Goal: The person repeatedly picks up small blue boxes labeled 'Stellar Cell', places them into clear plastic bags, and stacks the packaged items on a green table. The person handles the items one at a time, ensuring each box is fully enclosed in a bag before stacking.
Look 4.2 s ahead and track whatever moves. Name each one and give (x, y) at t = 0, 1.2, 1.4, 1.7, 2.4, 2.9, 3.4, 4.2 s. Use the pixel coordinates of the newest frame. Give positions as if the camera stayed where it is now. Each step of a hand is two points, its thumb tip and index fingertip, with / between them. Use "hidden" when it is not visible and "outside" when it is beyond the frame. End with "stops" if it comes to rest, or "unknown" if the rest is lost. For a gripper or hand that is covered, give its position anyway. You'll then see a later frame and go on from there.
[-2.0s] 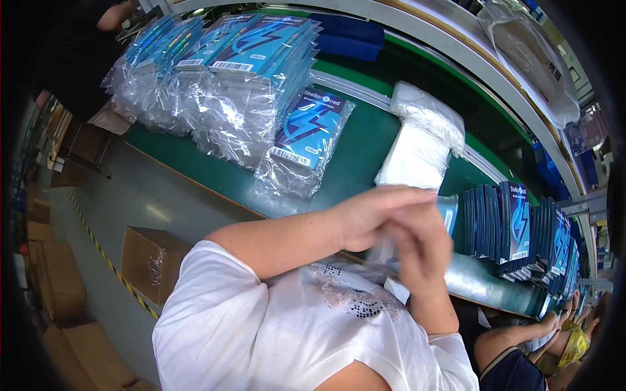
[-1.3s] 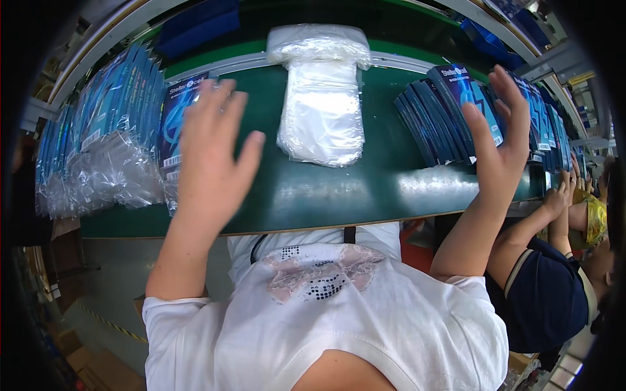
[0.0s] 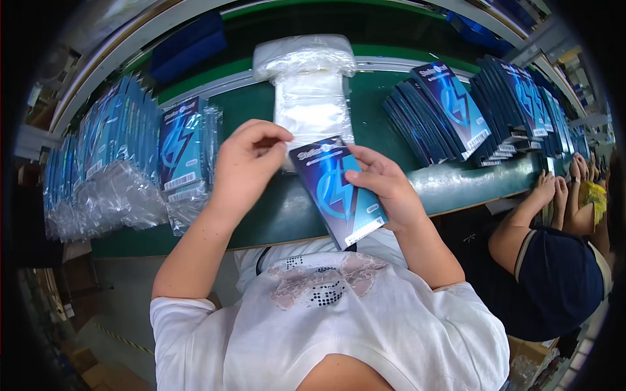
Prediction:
blue Stellar Cell box: (338, 193) (323, 154) (248, 114) (178, 142) stops
blue Stellar Cell box: (453, 106) (453, 106) (453, 106) (453, 106) (444, 106) (334, 222) (345, 194) (335, 180)
clear plastic bag: (313, 119) (321, 169) (245, 125) (182, 158) stops
clear plastic bag: hidden (295, 126) (295, 126) (295, 126) (315, 123) (321, 126) (317, 121) (320, 108)
left hand: (283, 146)/(288, 138) (318, 149)/(345, 141) (258, 154)/(245, 111) (198, 160)/(174, 132) (294, 158)/(307, 145) (295, 155)/(293, 149) (290, 152)/(290, 148) (280, 151)/(285, 140)
right hand: (349, 172)/(338, 150) (310, 201)/(293, 182) (299, 220)/(277, 173) (363, 162)/(354, 137) (424, 131)/(460, 80) (347, 205)/(318, 176) (353, 180)/(347, 147) (342, 163)/(338, 142)

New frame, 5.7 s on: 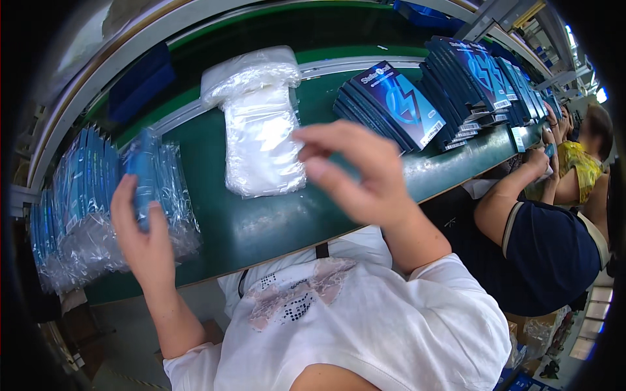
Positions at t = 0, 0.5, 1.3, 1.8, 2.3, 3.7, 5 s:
blue Stellar Cell box: (401, 104) (395, 85) (292, 206) (302, 211) (318, 204) (250, 162) (135, 181)
clear plastic bag: (262, 145) (259, 148) (255, 134) (254, 141) (249, 139) (242, 160) (146, 199)
left hand: (149, 203)/(132, 177) (248, 195)/(258, 182) (245, 177)/(247, 159) (248, 173)/(248, 168) (252, 158)/(256, 157) (233, 151)/(239, 133) (143, 237)/(104, 211)
right hand: (312, 169)/(300, 136) (382, 109)/(409, 66) (292, 184)/(275, 159) (304, 195)/(307, 133) (317, 184)/(302, 160) (295, 200)/(296, 133) (330, 183)/(337, 147)

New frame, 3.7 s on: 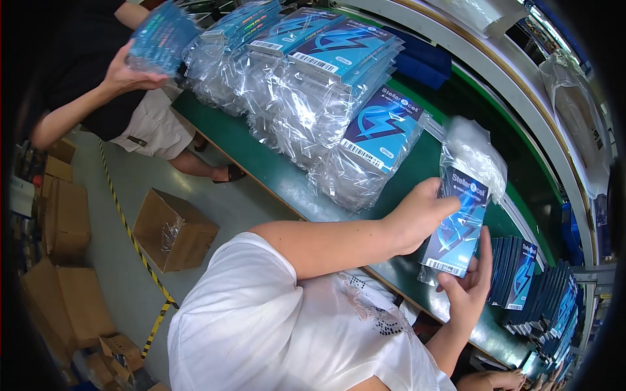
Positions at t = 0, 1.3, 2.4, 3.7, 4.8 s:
blue Stellar Cell box: (457, 222) (388, 121) stops
clear plastic bag: (457, 215) (378, 138) stops
clear plastic bag: hidden (447, 261) (452, 240) stops
left hand: (461, 206)/(469, 199) (402, 184)/(409, 129) (265, 116)/(269, 108) (269, 112)/(272, 100) (257, 91)/(260, 82)
right hand: (447, 269)/(479, 233) (454, 276)/(481, 264) (453, 257)/(470, 245) stops

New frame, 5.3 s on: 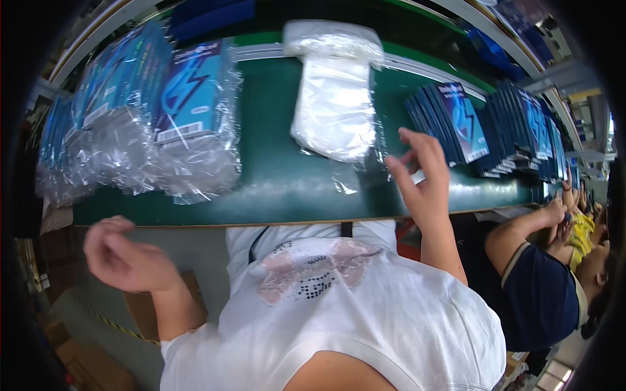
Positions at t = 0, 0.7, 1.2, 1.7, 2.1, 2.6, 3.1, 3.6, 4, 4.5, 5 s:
blue Stellar Cell box: (463, 120) (457, 176) (379, 205) (383, 184) (377, 162) (437, 184) (201, 64) (202, 72) stops
blue Stellar Cell box: hidden (467, 122) (467, 122) (467, 122) (467, 122) (467, 122) (467, 122) (451, 113) (404, 176) (364, 180) (366, 142)
clear plastic bag: (360, 152) (358, 129) (370, 117) (366, 123) (384, 135) (434, 186) (197, 83) (197, 95) stops
clear plastic bag: hidden hidden hidden hidden hidden (339, 109) (339, 109) (343, 108) (340, 109) (339, 101) (355, 99)
left hand: (108, 236)/(105, 225) (345, 172)/(339, 170) (356, 161)/(357, 149) (357, 164)/(368, 145) (372, 145)/(376, 138) (388, 170)/(395, 175) (195, 108)/(178, 64) (312, 136)/(321, 127) (320, 133)/(327, 121) (311, 129)/(317, 120) (332, 134)/(329, 114)
right hand: (390, 163)/(402, 132) (473, 166)/(450, 135) (394, 188)/(369, 163) (398, 173)/(400, 155) (377, 178)/(379, 177) (461, 176)/(468, 158) (397, 177)/(400, 142) (431, 120)/(464, 98) (410, 148)/(380, 138) (372, 158)/(356, 133) (377, 133)/(378, 143)

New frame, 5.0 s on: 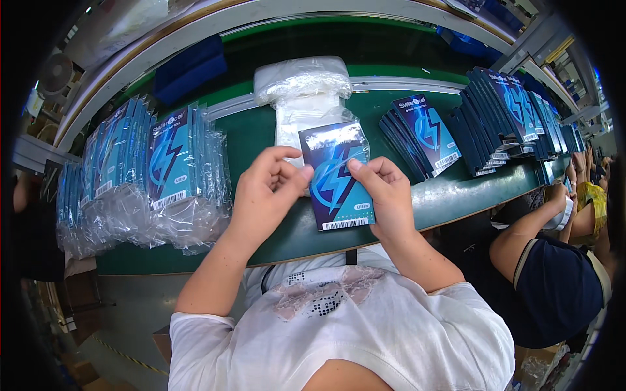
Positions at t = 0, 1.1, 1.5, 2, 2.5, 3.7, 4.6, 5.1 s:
blue Stellar Cell box: (339, 176) (266, 131) (166, 150) (163, 157) stops
blue Stellar Cell box: (428, 133) (428, 133) (428, 133) (415, 123) (346, 231) (333, 209) (315, 169) (339, 176)
clear plastic bag: (323, 137) (263, 146) (169, 168) (167, 173) stops
clear plastic bag: hidden (324, 152) (324, 152) (312, 148) (314, 142) (311, 133) (306, 156) (332, 185)
left hand: (307, 175)/(303, 156) (243, 167)/(230, 113) (190, 161)/(167, 137) (292, 183)/(300, 172) (298, 171)/(298, 161) (288, 165)/(288, 160) (294, 161)/(303, 143) (299, 207)/(311, 176)
right hand: (350, 165)/(355, 173) (319, 308)/(277, 279) (360, 208)/(343, 181) (406, 136)/(432, 104) (356, 206)/(332, 190) (340, 184)/(322, 166) (336, 213)/(340, 146) (307, 273)/(278, 258)

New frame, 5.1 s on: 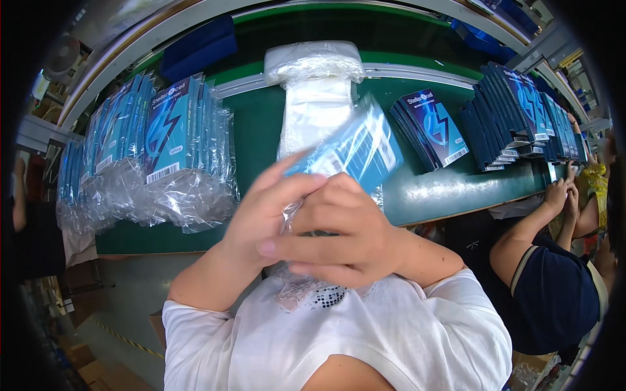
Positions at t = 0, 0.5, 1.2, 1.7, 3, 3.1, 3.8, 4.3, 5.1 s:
blue Stellar Cell box: (352, 156) (172, 117) (164, 117) (164, 117) (164, 117) (164, 117) (164, 117) hidden hidden
blue Stellar Cell box: (437, 127) (437, 127) (429, 120) (442, 182) (371, 186) (368, 185) (369, 191) (165, 101) (156, 114)
blue Stellar Cell box: hidden hidden hidden (433, 131) (433, 131) (433, 131) (433, 131) (433, 131) (422, 121)
clear plastic bag: (344, 164) (174, 137) (168, 135) (168, 135) (168, 135) (168, 135) (168, 135) hidden hidden
clear plastic bag: hidden (358, 180) (362, 170) (369, 139) (367, 153) (366, 159) (367, 195) (166, 116) (159, 134)
left hand: (308, 185)/(322, 155) (190, 135)/(177, 107) (341, 211)/(334, 203) (358, 173)/(360, 167) (363, 168)/(357, 155) (368, 173)/(367, 157) (351, 154)/(373, 182) (163, 150)/(147, 102) (300, 169)/(313, 158)
right hand: (312, 254)/(283, 236) (379, 172)/(375, 143) (413, 133)/(440, 105) (452, 168)/(423, 155) (390, 186)/(392, 183) (384, 188)/(385, 183) (384, 193)/(385, 173) (345, 210)/(332, 171) (412, 134)/(439, 107)

